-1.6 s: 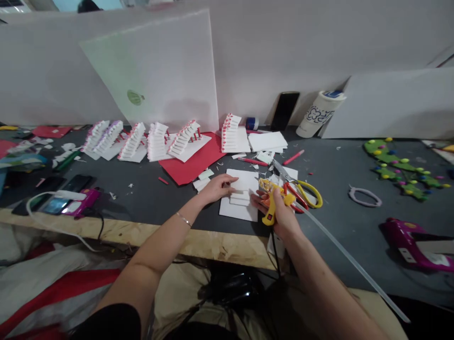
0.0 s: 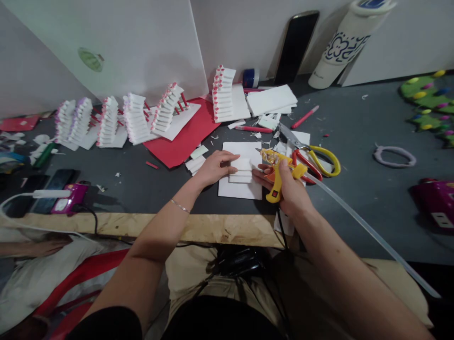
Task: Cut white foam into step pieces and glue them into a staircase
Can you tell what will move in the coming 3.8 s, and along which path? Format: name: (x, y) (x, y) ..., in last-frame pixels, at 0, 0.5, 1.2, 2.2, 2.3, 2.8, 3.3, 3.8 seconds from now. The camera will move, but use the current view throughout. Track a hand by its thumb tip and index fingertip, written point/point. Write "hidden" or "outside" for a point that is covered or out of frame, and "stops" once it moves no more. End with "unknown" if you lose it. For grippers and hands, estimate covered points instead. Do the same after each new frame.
yellow hot glue gun: (281, 167) (282, 168) (274, 170) (284, 169) (283, 168) (276, 167) (278, 166) (291, 167)
partly built white foam staircase: (240, 175) (240, 176) (238, 176) (239, 176) (239, 175) (242, 178) (245, 179) (250, 174)
white foam step piece: (240, 164) (240, 164) (239, 166) (236, 164) (237, 164) (241, 169) (245, 170) (254, 163)
left hand: (236, 170)/(239, 158) (237, 171)/(240, 158) (237, 171)/(241, 159) (232, 171)/(236, 153) (233, 171)/(237, 151) (238, 173)/(241, 152) (242, 173)/(245, 152) (232, 156)/(233, 169)
right hand: (283, 157)/(268, 173) (286, 159)/(269, 174) (274, 164)/(260, 176) (263, 172)/(267, 171) (260, 173)/(266, 172) (254, 179)/(259, 171) (254, 177)/(261, 171) (264, 172)/(273, 169)

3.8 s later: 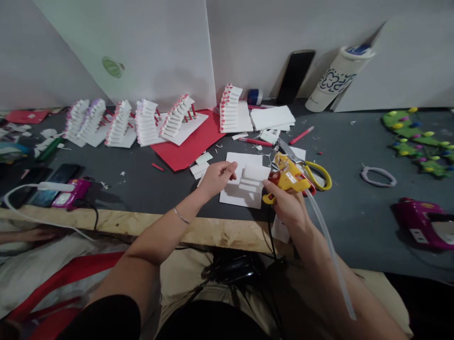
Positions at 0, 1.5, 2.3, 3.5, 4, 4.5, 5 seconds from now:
yellow hot glue gun: (289, 178) (289, 176) (285, 177) (277, 179) (279, 180) (283, 178) (293, 177)
partly built white foam staircase: (251, 181) (252, 184) (251, 183) (247, 191) (247, 191) (249, 187) (241, 187)
white foam step piece: (255, 172) (255, 174) (253, 172) (249, 181) (249, 180) (251, 176) (244, 177)
left hand: (237, 163)/(236, 176) (248, 178)/(248, 181) (248, 175)/(241, 176) (250, 177)/(244, 178) (251, 177)/(244, 178) (254, 178)/(240, 181) (242, 174)/(234, 175)
right hand: (265, 180)/(272, 178) (266, 178)/(272, 177) (260, 182)/(266, 180) (254, 189)/(261, 186) (254, 189)/(261, 184) (257, 185)/(265, 182) (266, 182)/(273, 179)

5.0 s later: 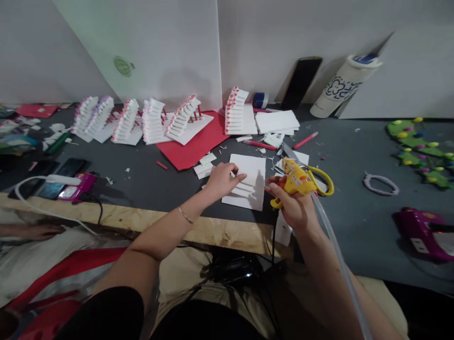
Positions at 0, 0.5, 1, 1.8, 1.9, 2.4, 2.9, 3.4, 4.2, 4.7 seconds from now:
yellow hot glue gun: (296, 180) (298, 183) (298, 186) (269, 200) (267, 201) (265, 202) (287, 188) (289, 187) (261, 202) (259, 202)
white foam step piece: hidden (212, 189) (211, 189) (233, 171) (232, 170) (233, 172) (226, 164) stops
left hand: (245, 175)/(237, 176) (220, 168)/(212, 180) (206, 197)/(204, 187) (240, 178)/(239, 164) (240, 178)/(238, 165) (239, 180)/(240, 167) (220, 171)/(222, 155) (240, 187)/(234, 178) (247, 184)/(239, 181) (242, 185)/(241, 175)
right hand: (269, 185)/(276, 182) (275, 185)/(280, 183) (277, 189)/(280, 186) (255, 205)/(256, 210) (253, 207)/(255, 212) (251, 208)/(254, 213) (276, 190)/(270, 201) (279, 187)/(270, 199) (249, 206)/(253, 211) (248, 207)/(251, 210)

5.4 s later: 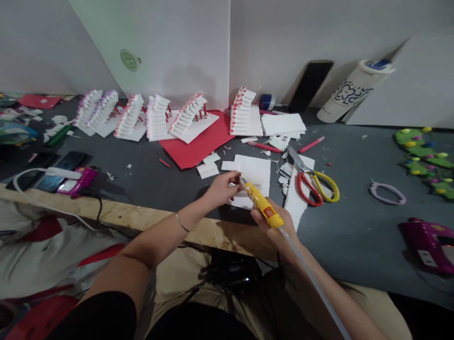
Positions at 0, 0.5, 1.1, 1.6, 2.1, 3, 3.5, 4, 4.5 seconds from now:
yellow hot glue gun: (264, 205) (264, 206) (266, 205) (267, 204) (271, 202) (280, 200) (290, 198) (264, 205) (265, 203)
right hand: (252, 209)/(255, 213) (252, 210)/(257, 215) (253, 207)/(259, 217) (254, 207)/(260, 216) (258, 205)/(263, 217) (265, 203)/(269, 216) (273, 200)/(275, 213) (252, 209)/(258, 217) (253, 206)/(259, 214)

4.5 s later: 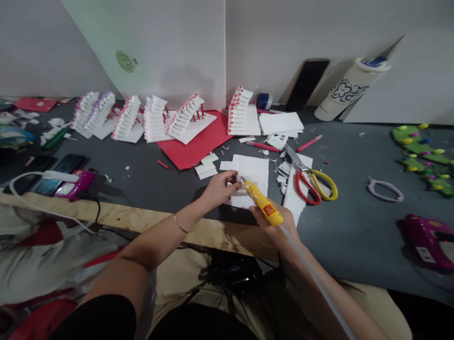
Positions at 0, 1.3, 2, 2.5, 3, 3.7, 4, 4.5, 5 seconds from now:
yellow hot glue gun: (263, 203) (309, 188) (318, 186) (290, 185) (285, 186) (293, 183) stops
partly built white foam staircase: (243, 187) (246, 188) (246, 186) (246, 186) (246, 186) (257, 190) stops
white foam step piece: (204, 168) (204, 168) (204, 170) (242, 168) (242, 170) (253, 175) (256, 179) stops
left hand: (244, 185)/(243, 181) (244, 187)/(240, 178) (201, 175)/(199, 172) (235, 171)/(233, 170) (235, 169)/(232, 172) (250, 175)/(240, 176) (251, 177)/(244, 175) (254, 175)/(241, 179) (254, 176)/(242, 179)
right hand: (252, 206)/(257, 214) (295, 186)/(290, 202) (312, 177)/(301, 191) (271, 185)/(271, 186) (263, 191)/(267, 188) (268, 189)/(276, 187) stops

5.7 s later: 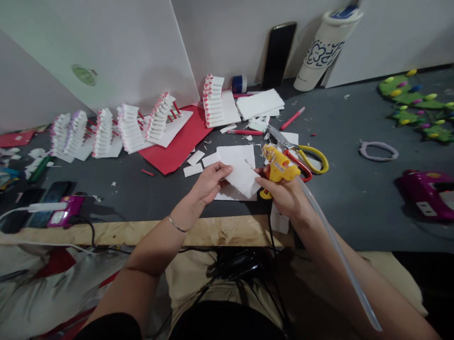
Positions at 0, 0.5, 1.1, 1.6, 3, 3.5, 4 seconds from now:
left hand: (236, 167)/(226, 173) (237, 167)/(227, 174) (237, 166)/(227, 172) (241, 172)/(234, 174) (246, 176)/(244, 176) (247, 179)/(246, 180) unknown

